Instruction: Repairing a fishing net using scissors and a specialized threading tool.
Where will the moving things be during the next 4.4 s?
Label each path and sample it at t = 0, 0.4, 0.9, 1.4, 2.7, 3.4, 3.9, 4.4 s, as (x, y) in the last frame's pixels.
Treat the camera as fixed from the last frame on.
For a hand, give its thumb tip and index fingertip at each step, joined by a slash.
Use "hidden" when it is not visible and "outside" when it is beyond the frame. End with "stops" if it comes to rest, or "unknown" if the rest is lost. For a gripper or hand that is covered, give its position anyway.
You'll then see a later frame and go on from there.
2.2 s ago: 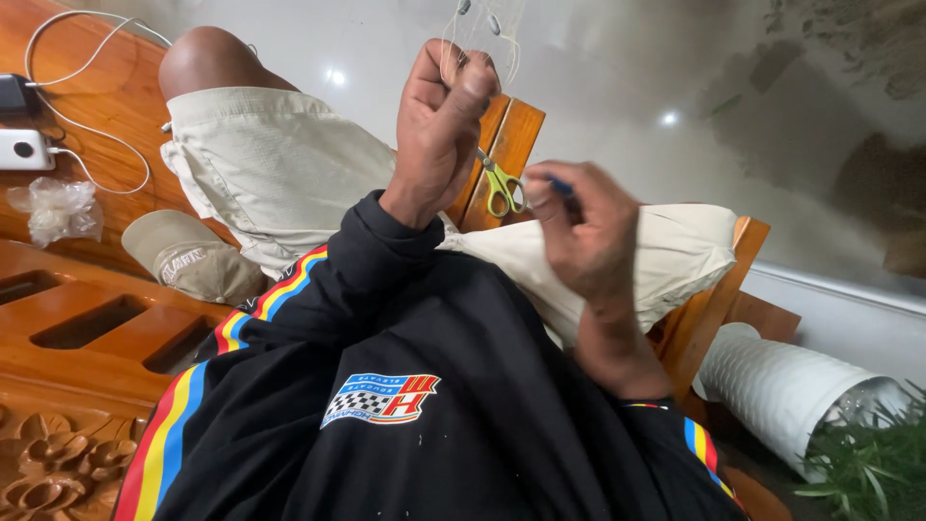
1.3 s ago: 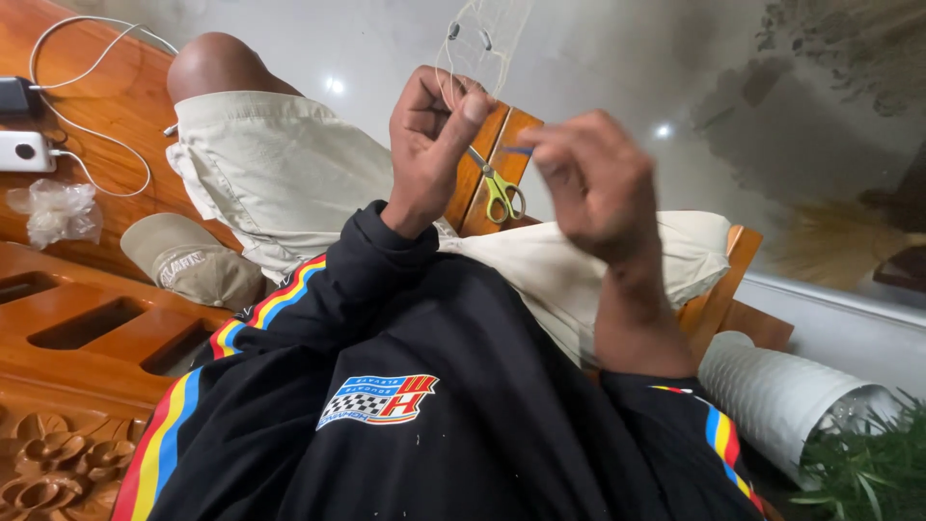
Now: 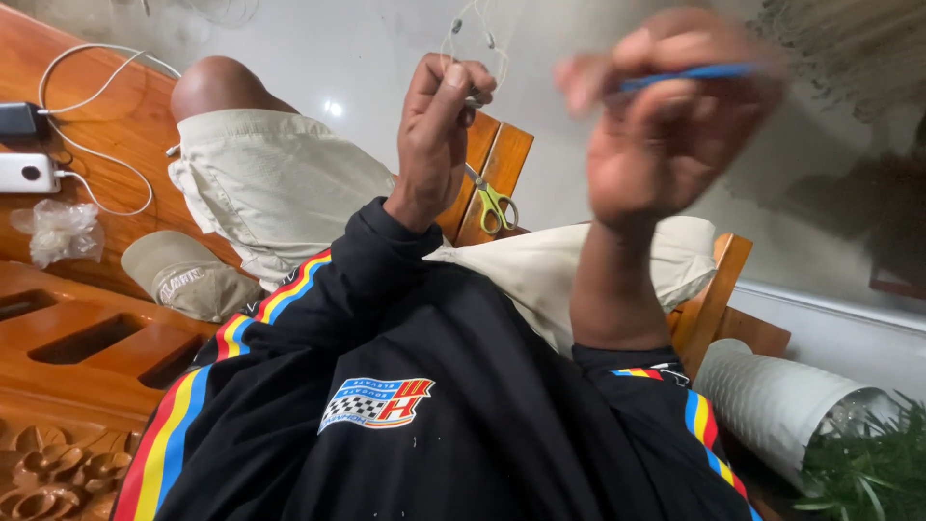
blue netting needle: (687, 75) (561, 143) (526, 211) (528, 112) (474, 365) (531, 128) (511, 103) (687, 99)
fishing net with weighted line: (475, 41) (460, 47) (466, 63) (468, 59) (505, 48) (478, 60) stops
left hand: (461, 74)/(462, 89) (449, 82)/(441, 101) (483, 100)/(435, 121) (472, 111)/(457, 107) (499, 124)/(493, 101) (461, 95)/(459, 110) (466, 88)/(468, 113) (492, 120)/(471, 112)
right hand: (675, 86)/(685, 65) (537, 152)/(544, 127) (494, 199)/(481, 194) (544, 106)/(537, 77) (465, 346)/(461, 327) (534, 122)/(530, 109) (513, 97)/(526, 97) (663, 100)/(668, 94)

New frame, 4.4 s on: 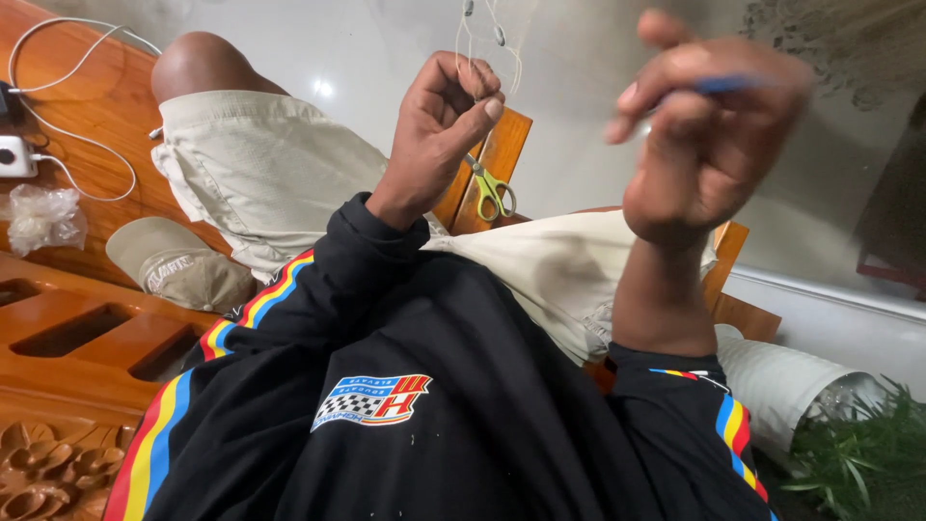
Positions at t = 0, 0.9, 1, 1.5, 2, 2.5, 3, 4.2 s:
blue netting needle: (716, 85) (611, 46) (616, 39) (615, 98) (529, 107) (511, 98) (520, 97) (589, 113)
left hand: (496, 105)/(474, 96) (497, 105)/(477, 101) (497, 108)/(477, 100) (489, 116)/(471, 110) (469, 77)/(459, 96) (473, 75)/(464, 97) (485, 66)/(482, 90) (464, 59)/(475, 83)
right hand: (689, 86)/(695, 80) (565, 50)/(536, 56) (572, 38)/(539, 49) (569, 78)/(547, 87) (556, 104)/(533, 86) (534, 99)/(531, 92) (536, 99)/(529, 107) (557, 127)/(571, 96)

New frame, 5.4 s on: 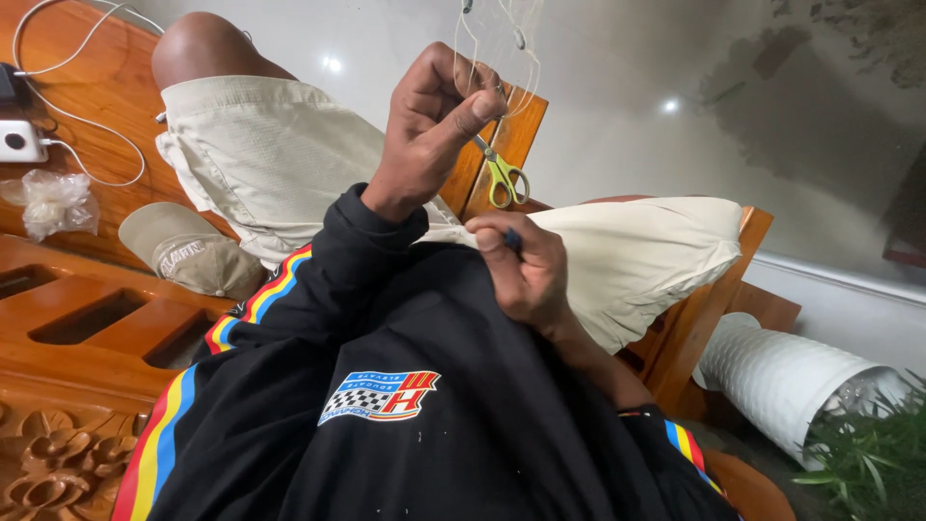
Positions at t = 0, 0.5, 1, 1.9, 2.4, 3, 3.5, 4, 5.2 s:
blue netting needle: (512, 239) (556, 222) (554, 201) (504, 81) (643, 109) (543, 149) (593, 150) (791, 172) (516, 97)
fishing net with weighted line: (495, 39) (509, 19) (485, 8) outside (498, 13) (513, 22) (529, 11) outside outside
left hand: (494, 99)/(464, 104) (488, 69)/(496, 63) (496, 87)/(482, 62) (490, 36)/(510, 79) (482, 66)/(495, 69) (525, 65)/(518, 73) (515, 52)/(525, 69) (514, 41)/(505, 25) (499, 99)/(521, 45)
right hand: (482, 232)/(472, 226) (520, 208)/(512, 199) (561, 229)/(516, 176) (496, 122)/(527, 50) (629, 122)/(618, 109) (515, 160)/(498, 154) (556, 149)/(537, 147) (810, 184)/(811, 114) (525, 119)/(531, 72)

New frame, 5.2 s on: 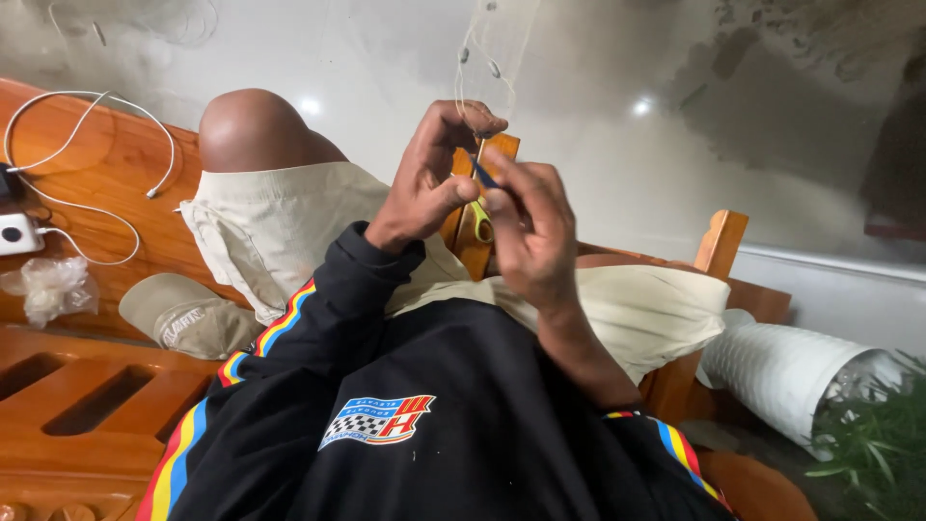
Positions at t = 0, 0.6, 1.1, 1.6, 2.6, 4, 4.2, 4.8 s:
blue netting needle: (485, 177) (435, 138) (418, 125) (415, 111) (443, 120) (445, 121) (449, 107) (498, 134)
green-handled scissors: (479, 216) (479, 216) (474, 201) (479, 196) (538, 161) (470, 212) (468, 218) (475, 221)
fishing net with weighted line: (482, 65) (450, 60) (439, 51) (449, 44) (471, 57) (467, 45) (473, 41) (500, 49)
left hand: (469, 189)/(483, 129) (418, 108)/(447, 115) (427, 100)/(437, 96) (436, 96)/(444, 90) (467, 115)/(479, 112) (459, 94)/(463, 88) (470, 96)/(476, 90) (504, 130)/(509, 105)
right hand: (494, 194)/(495, 154) (509, 169)/(511, 162) (484, 221)/(482, 205) (486, 221)/(489, 211) (549, 191)/(561, 151) (482, 229)/(481, 217) (478, 209)/(474, 200) (493, 141)/(493, 128)

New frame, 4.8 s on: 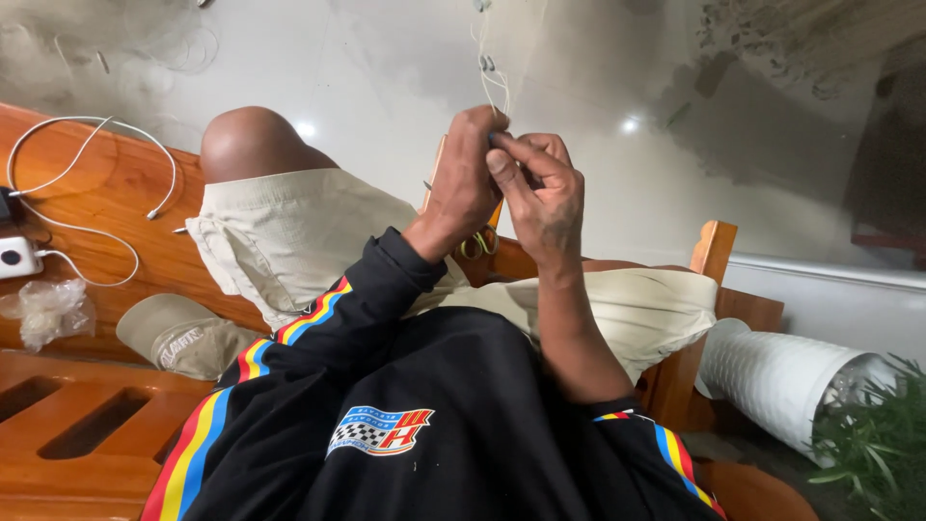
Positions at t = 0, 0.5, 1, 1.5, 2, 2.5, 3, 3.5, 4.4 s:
blue netting needle: (495, 148) (516, 141) (570, 153) (555, 147) (715, 180) (623, 128) (707, 179) (718, 190) (674, 185)
fishing net with weighted line: (495, 69) (519, 66) (500, 60) (501, 63) (478, 62) (566, 57) (643, 69) (653, 79) (619, 104)
left hand: (500, 144)/(505, 121) (527, 149)/(534, 121) (525, 147)/(509, 119) (500, 143)/(503, 121) (498, 124)/(476, 103) (590, 120)/(603, 120) (532, 48)/(527, 39) (530, 109)/(522, 109) (492, 130)/(483, 128)
right hand: (491, 154)/(490, 142) (515, 151)/(519, 146) (623, 161)/(620, 148) (561, 149)/(564, 132) (730, 170)/(695, 162) (618, 110)/(596, 152) (694, 143)/(682, 135) (710, 155)/(694, 148) (659, 156)/(645, 151)

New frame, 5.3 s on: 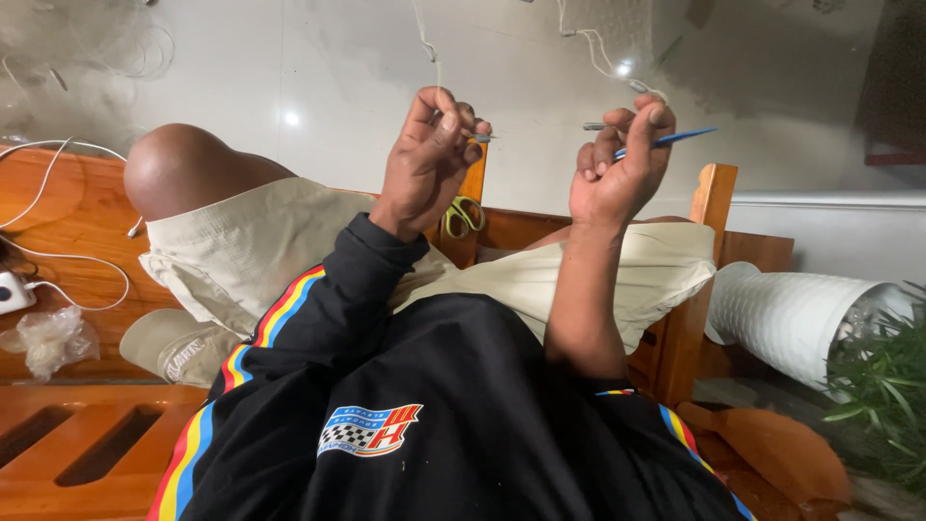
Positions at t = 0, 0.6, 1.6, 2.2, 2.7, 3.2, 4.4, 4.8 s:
blue netting needle: (663, 140) (759, 163) (719, 107) (626, 80) (565, 71) (585, 82) (731, 102) (709, 100)
fishing net with weighted line: (590, 55) (647, 58) (635, 50) (521, 33) (456, 25) (476, 39) (657, 15) (636, 34)
left hand: (457, 117)/(450, 114) (489, 42)/(492, 41) (421, 156)/(419, 148) (328, 137)/(279, 82) (303, 126)/(264, 75) (511, 85)/(503, 75) (444, 43)/(442, 50) (430, 65)/(437, 70)
right hand: (658, 110)/(637, 107) (766, 126)/(737, 117) (705, 77)/(682, 74) (604, 53)/(589, 58) (536, 51)/(523, 59) (566, 53)/(535, 41) (729, 67)/(713, 48) (701, 69)/(682, 55)

